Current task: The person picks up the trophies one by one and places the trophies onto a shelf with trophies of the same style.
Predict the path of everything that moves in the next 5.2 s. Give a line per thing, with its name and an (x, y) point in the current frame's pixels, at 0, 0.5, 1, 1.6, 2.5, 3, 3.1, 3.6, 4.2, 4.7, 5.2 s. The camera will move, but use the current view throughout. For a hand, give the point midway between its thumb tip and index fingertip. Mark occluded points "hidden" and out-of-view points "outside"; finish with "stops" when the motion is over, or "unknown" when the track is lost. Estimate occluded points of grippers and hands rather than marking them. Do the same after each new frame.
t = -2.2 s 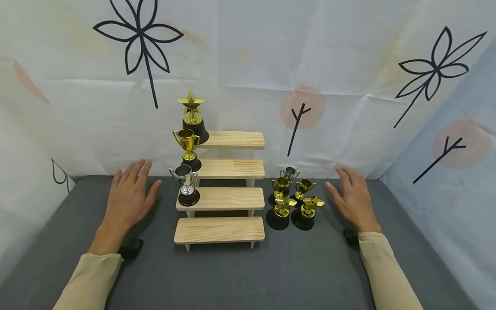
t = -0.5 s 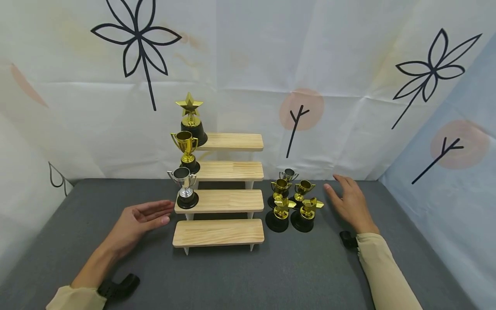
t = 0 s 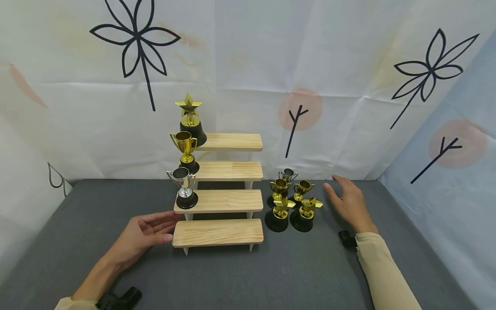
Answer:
gold star trophy with black base: (305, 214) (305, 214) (305, 214) (305, 214) (305, 214) (305, 214) (305, 214) (305, 214) (307, 213) (310, 211) (314, 207)
left hand: (173, 225) (175, 231) stops
right hand: (329, 181) (328, 181) (328, 180) (328, 177) (318, 199) (311, 203) (311, 204) (310, 206) (313, 204) (316, 202) (321, 198)

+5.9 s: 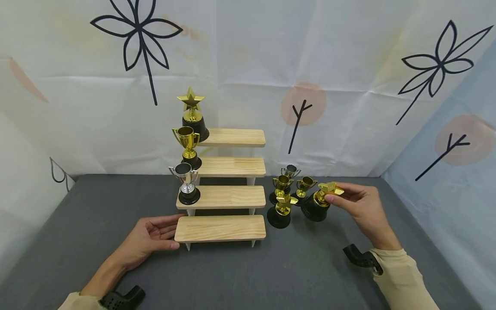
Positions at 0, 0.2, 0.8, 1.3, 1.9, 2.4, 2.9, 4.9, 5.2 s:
gold star trophy with black base: (319, 202) (321, 200) (320, 189) (315, 178) (307, 167) (295, 160) (285, 154) (247, 126) (244, 123)
right hand: (327, 192) (329, 189) (328, 178) (324, 167) (313, 154) (301, 145) (290, 139) (245, 110) (242, 107)

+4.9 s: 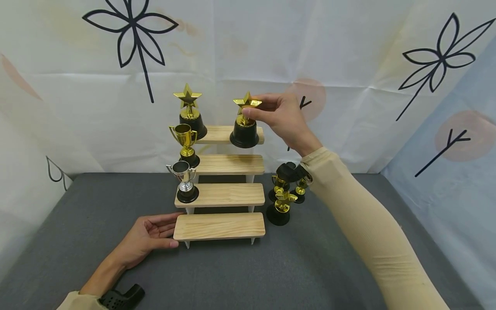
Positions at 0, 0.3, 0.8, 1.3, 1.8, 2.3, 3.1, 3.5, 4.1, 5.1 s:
gold star trophy with black base: (246, 123) (243, 121) (238, 121) (236, 120) (234, 118) (228, 117) (223, 116) stops
right hand: (243, 107) (240, 104) (236, 105) (233, 103) (230, 102) (224, 101) (218, 100) stops

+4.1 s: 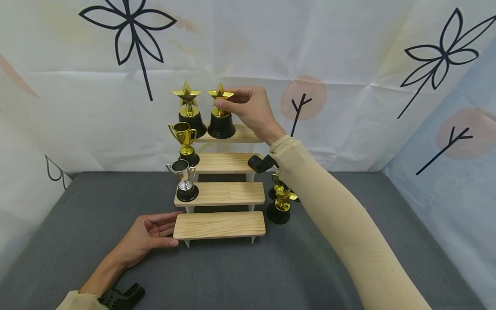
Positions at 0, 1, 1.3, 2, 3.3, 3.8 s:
right hand: (215, 97) (217, 97) (223, 95) (242, 97) (271, 126) (278, 139)

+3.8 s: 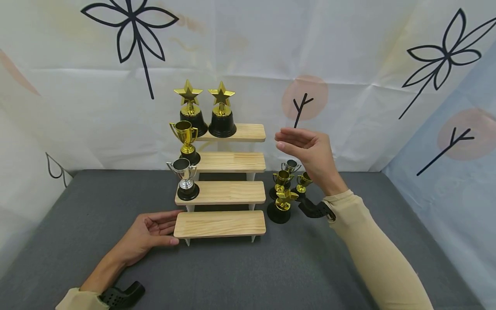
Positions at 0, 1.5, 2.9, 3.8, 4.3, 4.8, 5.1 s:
right hand: (279, 138) (295, 177) (288, 192) (284, 196) (285, 197) (286, 195) (290, 192)

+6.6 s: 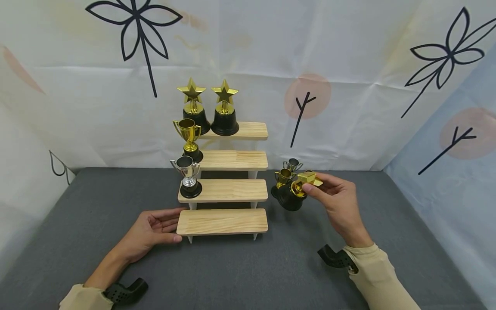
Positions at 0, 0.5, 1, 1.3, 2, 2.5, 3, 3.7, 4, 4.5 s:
gold star trophy with black base: (298, 190) (300, 186) (301, 176) (301, 169) (297, 149) (291, 138) (283, 130) (271, 122) (268, 118) (265, 117)
right hand: (304, 182) (309, 176) (310, 165) (310, 156) (306, 134) (298, 122) (288, 113) (273, 103) (269, 101) (264, 100)

